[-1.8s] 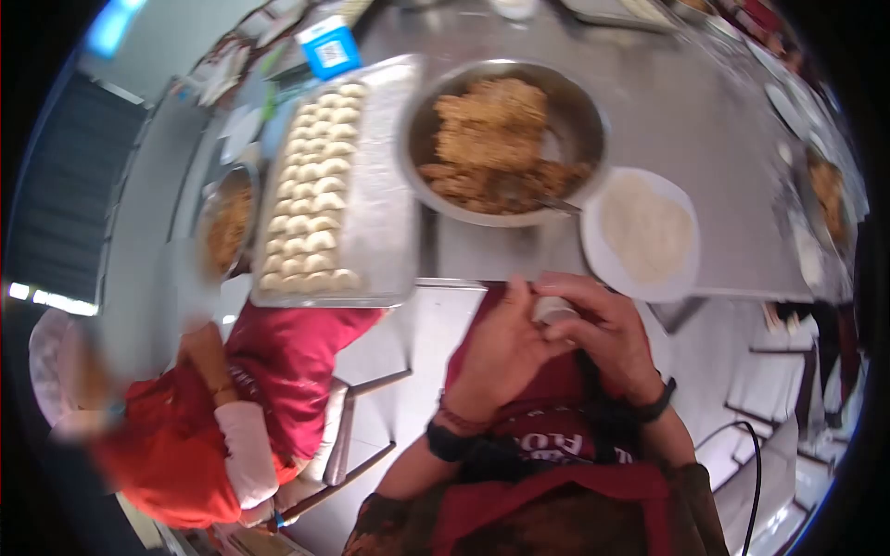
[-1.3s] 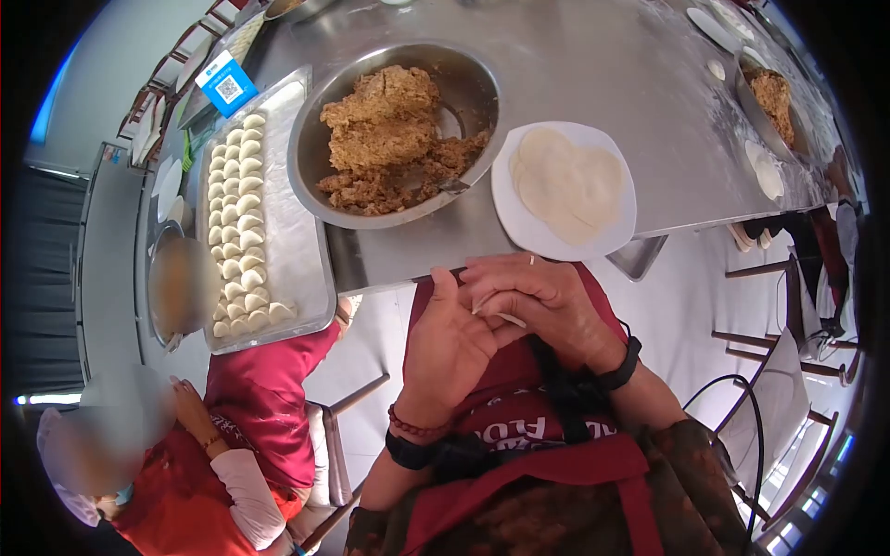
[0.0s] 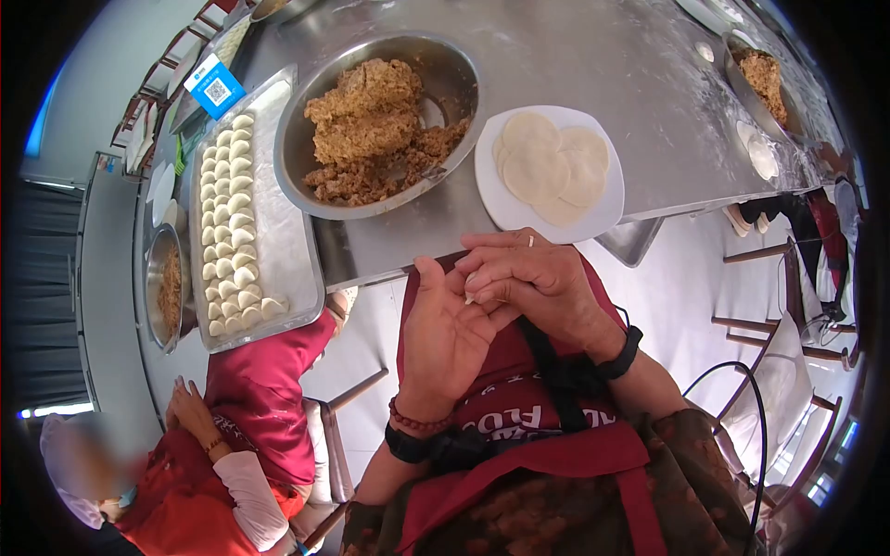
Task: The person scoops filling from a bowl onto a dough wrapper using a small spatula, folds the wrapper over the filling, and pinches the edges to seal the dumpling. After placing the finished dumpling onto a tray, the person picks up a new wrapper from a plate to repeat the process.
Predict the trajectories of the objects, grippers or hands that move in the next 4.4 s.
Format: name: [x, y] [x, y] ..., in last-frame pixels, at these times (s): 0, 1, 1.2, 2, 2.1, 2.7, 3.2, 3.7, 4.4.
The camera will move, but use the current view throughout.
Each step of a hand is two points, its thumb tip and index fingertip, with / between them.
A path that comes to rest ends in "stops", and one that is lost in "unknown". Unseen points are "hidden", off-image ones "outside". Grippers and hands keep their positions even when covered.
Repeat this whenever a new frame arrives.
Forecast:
folded white dumpling: [471, 297] [483, 294] [488, 281] [477, 283] [476, 283] [463, 270] [432, 278] [439, 278] [421, 278]
large flour-dusted metal tray: [633, 242] [633, 242] [633, 242] [633, 242] [633, 242] [633, 242] [633, 242] [643, 243] [655, 245]
left hand: [417, 261]/[486, 245] [459, 278]/[477, 250] [455, 275]/[474, 246] [434, 272]/[460, 246] [433, 272]/[461, 244] [420, 255]/[461, 239] [401, 243]/[430, 243] [412, 245]/[436, 243] [396, 241]/[423, 239]
right hand: [485, 295]/[471, 277] [487, 293]/[473, 273] [487, 293]/[472, 266] [486, 299]/[472, 256] [490, 299]/[478, 265] [568, 275]/[562, 265] [625, 264]/[612, 271] [622, 259]/[613, 262] [643, 252]/[635, 248]

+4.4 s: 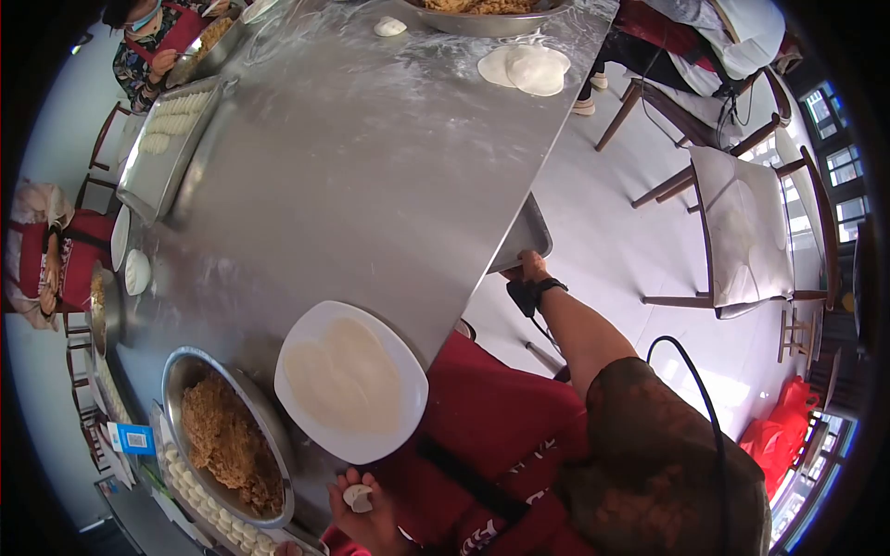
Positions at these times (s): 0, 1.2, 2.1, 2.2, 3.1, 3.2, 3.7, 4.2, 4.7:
large flour-dusted metal tray: [523, 234] [571, 228] [708, 229] [715, 225] [510, 192] [470, 195] [420, 187] [389, 183] [340, 198]
left hand: [321, 488]/[332, 477] [322, 477]/[333, 464] [322, 472]/[333, 466] [322, 473]/[334, 469] [324, 479]/[340, 475] [325, 479]/[339, 475] [326, 481]/[340, 476] [327, 481]/[341, 478] [325, 506]/[349, 495]
right hand: [519, 251]/[510, 251] [635, 241]/[630, 246] [776, 298]/[769, 293] [777, 302]/[770, 295] [726, 238]/[700, 222] [699, 215]/[671, 206] [622, 153]/[593, 151] [560, 118]/[539, 139] [527, 153]/[545, 220]

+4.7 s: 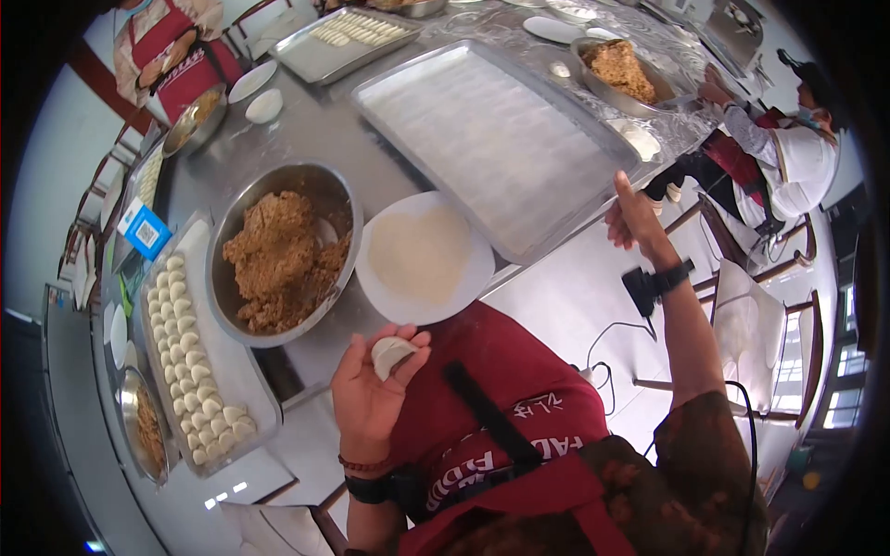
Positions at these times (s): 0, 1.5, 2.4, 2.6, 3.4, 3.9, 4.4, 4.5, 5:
folded white dumpling: [391, 356] [523, 239] stops
round dough wrapper: hidden hidden hidden hidden [395, 276] [345, 376] [325, 383] [324, 380] [321, 363]
small metal spatula: [331, 293] [331, 293] [331, 293] [331, 293] [331, 293] [331, 293] [320, 278] [313, 256] [333, 260]
left hand: [351, 337]/[390, 329] [427, 335]/[468, 333] [404, 350]/[440, 343] [391, 356]/[425, 348] [350, 341]/[397, 326] [329, 372]/[340, 347] [305, 378]/[317, 358] [305, 376]/[316, 356] [296, 362]/[313, 339]
right hand: [621, 169]/[612, 221] [523, 227]/[516, 226] [408, 289]/[407, 275] [404, 296]/[401, 285] [422, 260]/[405, 263] [351, 312]/[342, 281] [321, 290]/[321, 279] [317, 254]/[317, 246] [315, 275]/[320, 270]

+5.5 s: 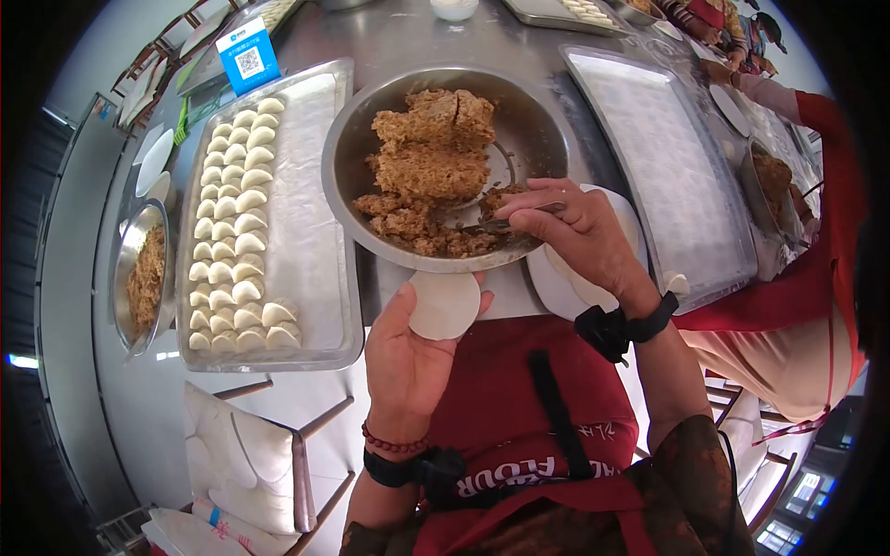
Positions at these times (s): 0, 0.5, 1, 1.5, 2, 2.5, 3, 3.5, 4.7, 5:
round dough wrapper: [444, 303] [428, 299] [425, 305] [427, 315] [420, 305] [412, 297] [406, 308] [404, 299] [437, 324] [471, 331]
small metal spatula: [513, 220] [501, 228] [460, 313] [465, 337] [504, 259] [474, 261] [468, 306] [482, 304] [525, 237] [531, 240]
left hand: [403, 284]/[437, 258] [378, 277]/[413, 249] [378, 281]/[422, 256] [374, 293]/[423, 282] [365, 286]/[417, 263] [353, 278]/[399, 250] [351, 289]/[404, 264] [350, 282]/[400, 255] [380, 306]/[431, 293] [415, 308]/[471, 297]
right hand: [518, 218]/[508, 218] [532, 212]/[509, 211] [501, 365]/[491, 347] [511, 382]/[503, 375] [542, 285]/[532, 267] [527, 272]/[511, 254] [514, 357]/[509, 341] [505, 337]/[494, 318] [558, 252]/[554, 240] [532, 249]/[530, 233]

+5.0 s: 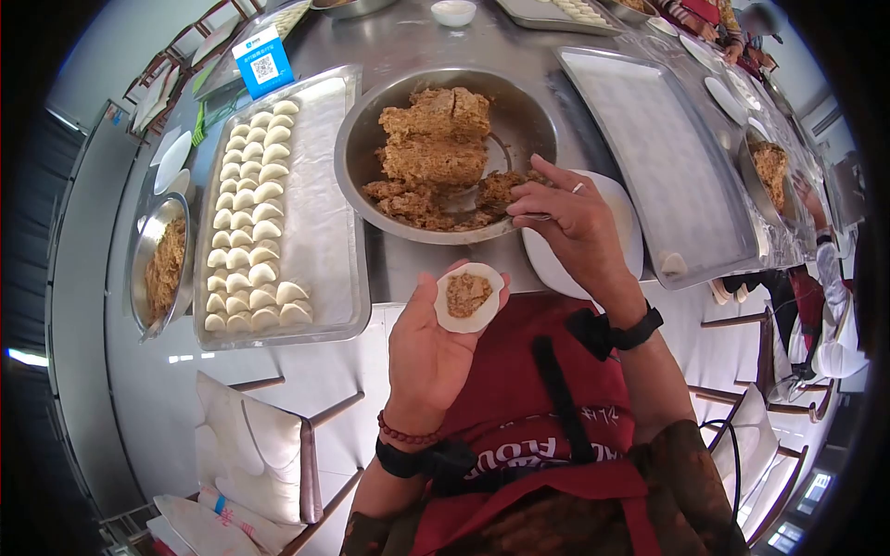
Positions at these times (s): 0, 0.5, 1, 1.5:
round dough wrapper: [469, 297] [502, 308] [536, 318] [550, 325]
left hand: [416, 275]/[468, 266] [456, 284]/[501, 275] [556, 324]/[546, 286] [565, 323]/[559, 292]
right hand: [523, 222]/[520, 207] [538, 331]/[533, 303] [553, 325]/[552, 313] [573, 316]/[565, 306]

